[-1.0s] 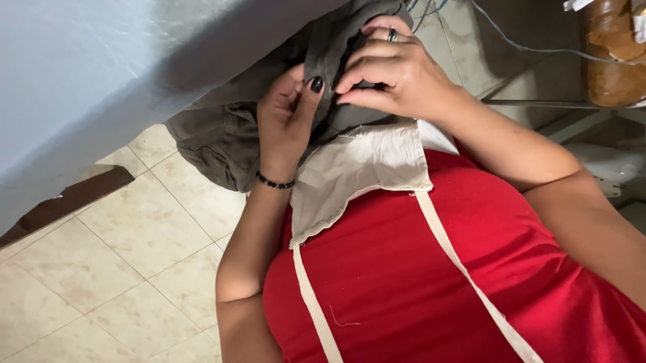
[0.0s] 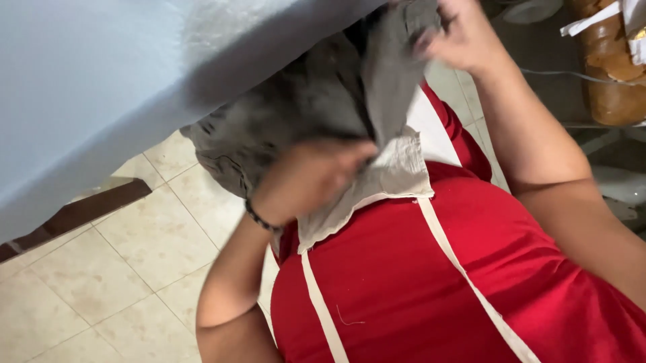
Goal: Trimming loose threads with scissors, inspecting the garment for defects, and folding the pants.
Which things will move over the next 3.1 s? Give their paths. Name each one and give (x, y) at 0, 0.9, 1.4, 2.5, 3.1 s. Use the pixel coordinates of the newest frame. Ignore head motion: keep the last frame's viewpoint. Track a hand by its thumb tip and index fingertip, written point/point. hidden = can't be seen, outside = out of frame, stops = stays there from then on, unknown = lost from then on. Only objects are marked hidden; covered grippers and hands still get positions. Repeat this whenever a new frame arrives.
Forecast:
dark gray pants: (308, 101) (335, 92) (333, 102) (328, 102) (332, 92)
left hand: (332, 154)/(370, 140) (338, 114)/(334, 112) (388, 131)/(386, 127) (404, 122)/(392, 117) (351, 173)/(322, 145)
right hand: (401, 69)/(399, 28) (447, 117)/(420, 101) (415, 140)/(403, 129) (403, 109)/(410, 105) (435, 161)/(462, 140)

